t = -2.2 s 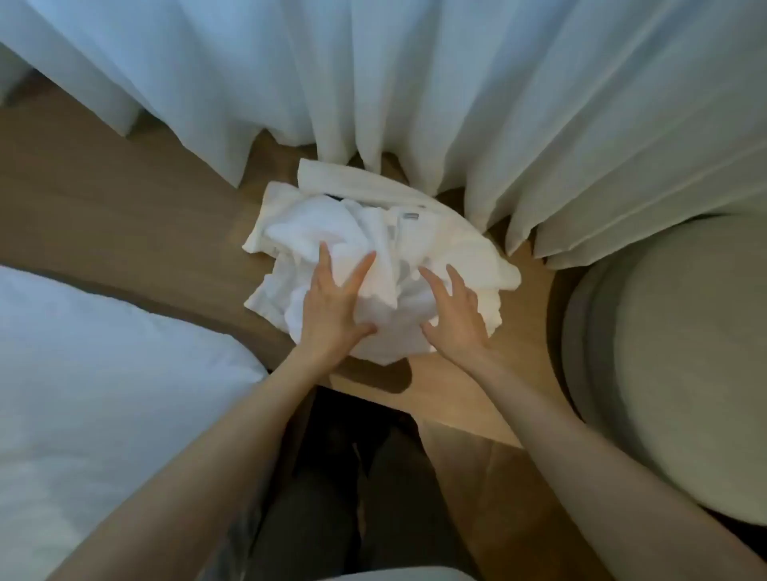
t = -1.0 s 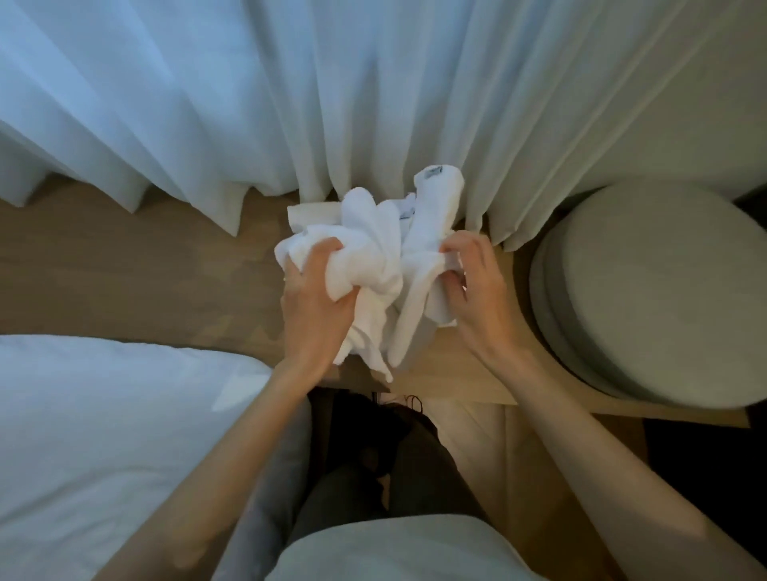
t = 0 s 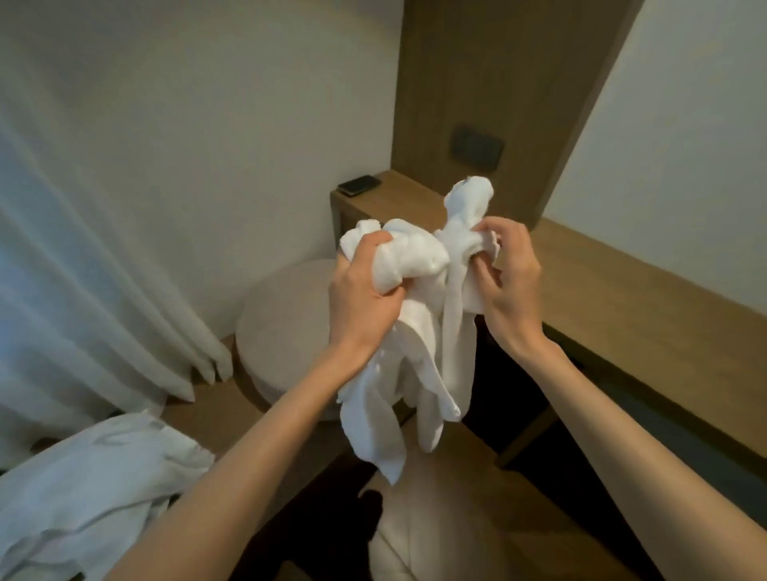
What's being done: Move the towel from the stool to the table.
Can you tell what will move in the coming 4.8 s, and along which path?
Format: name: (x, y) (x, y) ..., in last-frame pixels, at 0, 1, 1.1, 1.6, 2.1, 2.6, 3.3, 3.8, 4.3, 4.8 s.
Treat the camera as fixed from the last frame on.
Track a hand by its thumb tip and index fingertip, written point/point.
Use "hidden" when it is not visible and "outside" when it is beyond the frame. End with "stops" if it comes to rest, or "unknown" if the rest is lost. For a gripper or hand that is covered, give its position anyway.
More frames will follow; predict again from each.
white towel: (413, 317) (498, 169) (487, 189) (475, 221) (461, 218) stops
left hand: (408, 270)/(391, 233) (515, 125)/(510, 104) (507, 154)/(499, 132) (486, 213)/(476, 189) (480, 199)/(473, 180) (459, 274)/(449, 254) (235, 528)/(206, 497) outside outside (52, 527)/(12, 501)
right hand: (466, 246)/(473, 228) (546, 116)/(544, 108) (527, 148)/(524, 142) (494, 203)/(497, 196) (506, 191)/(504, 181) (495, 266)/(486, 252) (296, 468)/(279, 438) (96, 568)/(96, 518) (68, 517)/(69, 468) (80, 513)/(94, 461)

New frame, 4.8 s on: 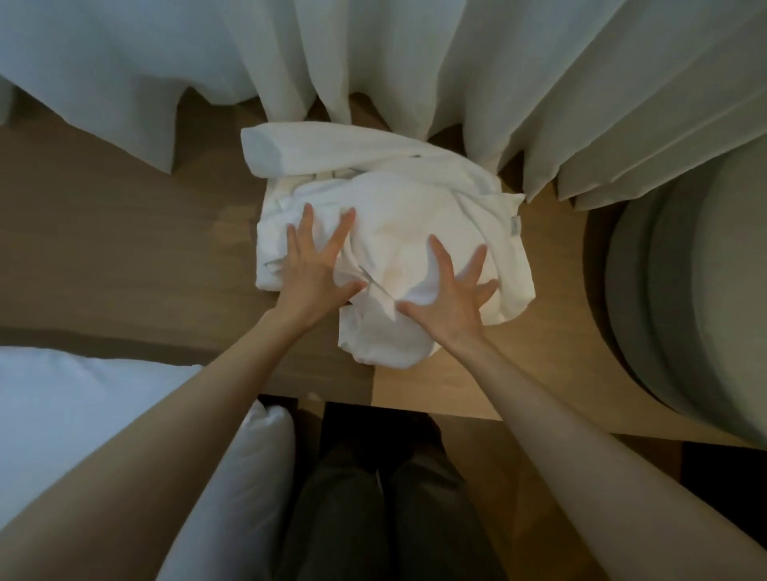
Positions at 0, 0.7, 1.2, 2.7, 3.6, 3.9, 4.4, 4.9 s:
white towel: (401, 228) (422, 233) (629, 219) hidden outside outside outside outside
left hand: (366, 281)/(347, 211) (354, 226)/(358, 199) (678, 241)/(689, 121) unknown
right hand: (396, 293)/(437, 234) (449, 266)/(468, 224) outside unknown

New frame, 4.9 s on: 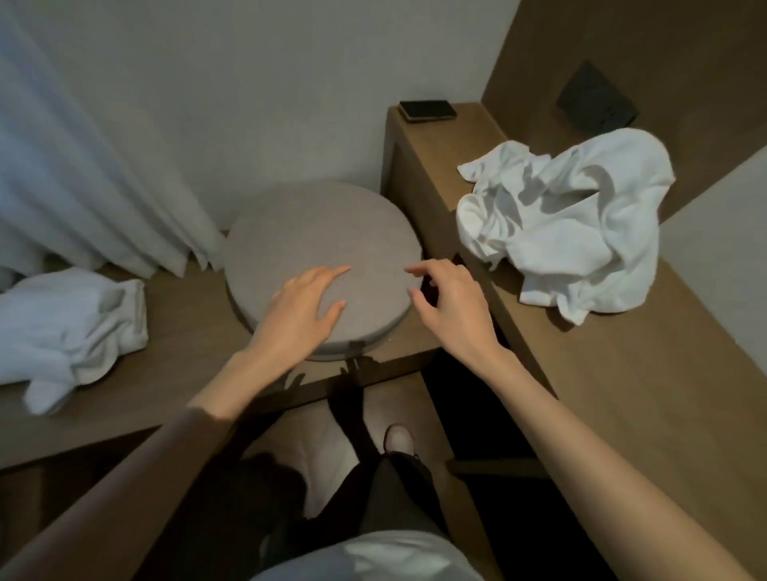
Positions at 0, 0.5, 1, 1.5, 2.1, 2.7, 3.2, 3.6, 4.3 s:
white towel: (72, 326) (72, 326) (72, 326) (72, 326) (83, 331) (9, 314) (11, 269) (92, 336) outside
left hand: (345, 299)/(345, 262) (88, 418)/(87, 376) outside outside (26, 365)/(25, 332) outside outside outside (404, 344)/(445, 321)
right hand: (409, 287)/(407, 267) (161, 382)/(160, 360) (16, 360)/(17, 333) outside/(2, 316) (69, 359)/(68, 344) outside outside outside/(10, 279) outside/(733, 579)

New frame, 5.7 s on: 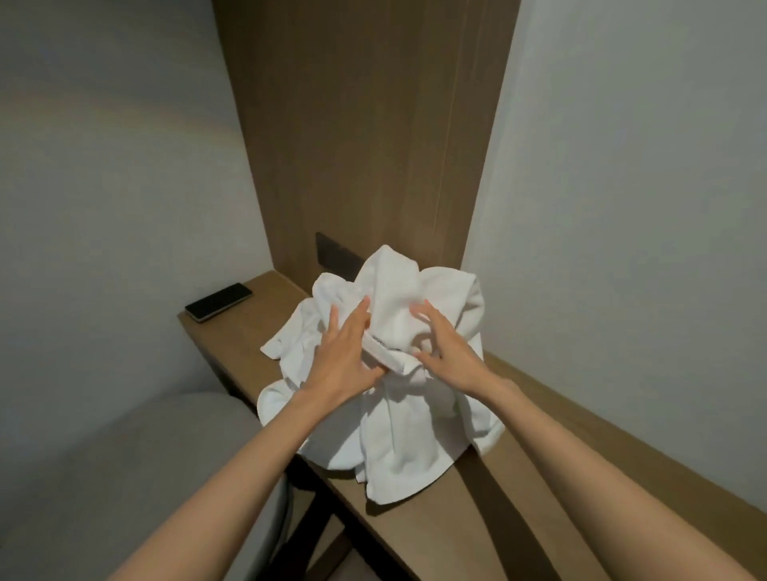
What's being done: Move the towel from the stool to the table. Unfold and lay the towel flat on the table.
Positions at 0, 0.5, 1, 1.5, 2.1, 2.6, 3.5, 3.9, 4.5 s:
white towel: (413, 371) (391, 376) (390, 381) (375, 387) (425, 398) (515, 433) outside outside outside
left hand: (398, 355)/(369, 297) (372, 347)/(341, 307) (354, 369)/(344, 323) (339, 395)/(325, 342) (440, 399)/(433, 346) (572, 509)/(559, 492) outside outside outside/(732, 559)
right hand: (409, 348)/(412, 306) (381, 356)/(376, 312) (403, 363)/(399, 339) (383, 352)/(380, 352) (683, 424)/(668, 394) outside outside outside outside

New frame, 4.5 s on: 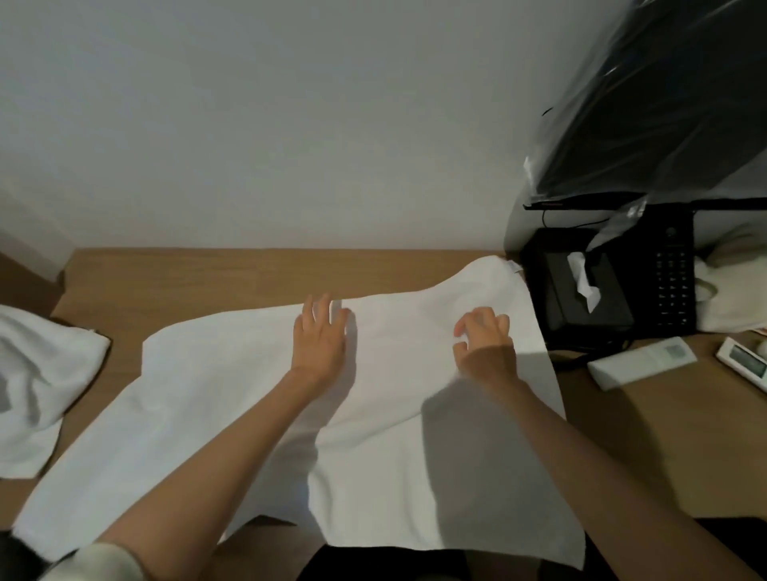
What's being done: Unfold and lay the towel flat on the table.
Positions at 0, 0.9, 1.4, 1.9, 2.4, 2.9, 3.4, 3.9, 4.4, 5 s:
white towel: (38, 377) (38, 377) (38, 377) (38, 377) (38, 377) (38, 377) (38, 377) (38, 377) outside outside
white towel: (342, 413) (345, 424) (360, 380) (353, 377) (362, 377) (346, 356) stops
left hand: (334, 332)/(341, 306) (319, 340)/(322, 320) (314, 252)/(318, 246) (400, 322)/(379, 273) (387, 306)/(368, 265) (286, 309)/(281, 275) outside outside outside outside
right hand: (467, 340)/(459, 330) (435, 316)/(425, 304) (448, 255)/(446, 245) (426, 304)/(449, 267) (428, 295)/(444, 255) (356, 301)/(352, 276) (80, 420)/(69, 385) outside outside outside

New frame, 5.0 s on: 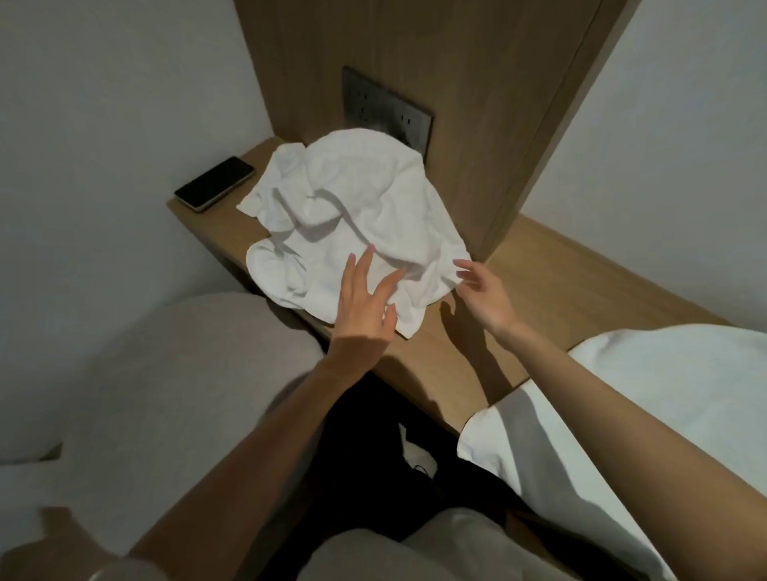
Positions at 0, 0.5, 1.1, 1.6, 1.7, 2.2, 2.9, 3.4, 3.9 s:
white towel: (653, 431) (653, 431) outside outside outside outside outside (713, 419) (689, 398)
left hand: (390, 300)/(402, 268) (522, 389)/(518, 364) (525, 400)/(539, 386) (533, 428)/(538, 412) (564, 438)/(547, 419) (549, 421)/(551, 405) (564, 328)/(549, 319) (546, 304)/(515, 302) (548, 264)/(532, 263)
right hand: (458, 280)/(454, 258) (577, 412)/(560, 379) (618, 377)/(590, 333) (651, 441)/(647, 417) (643, 446)/(643, 421) (661, 410)/(694, 381) (687, 284)/(675, 263) (630, 325)/(628, 303) (609, 320)/(611, 286)

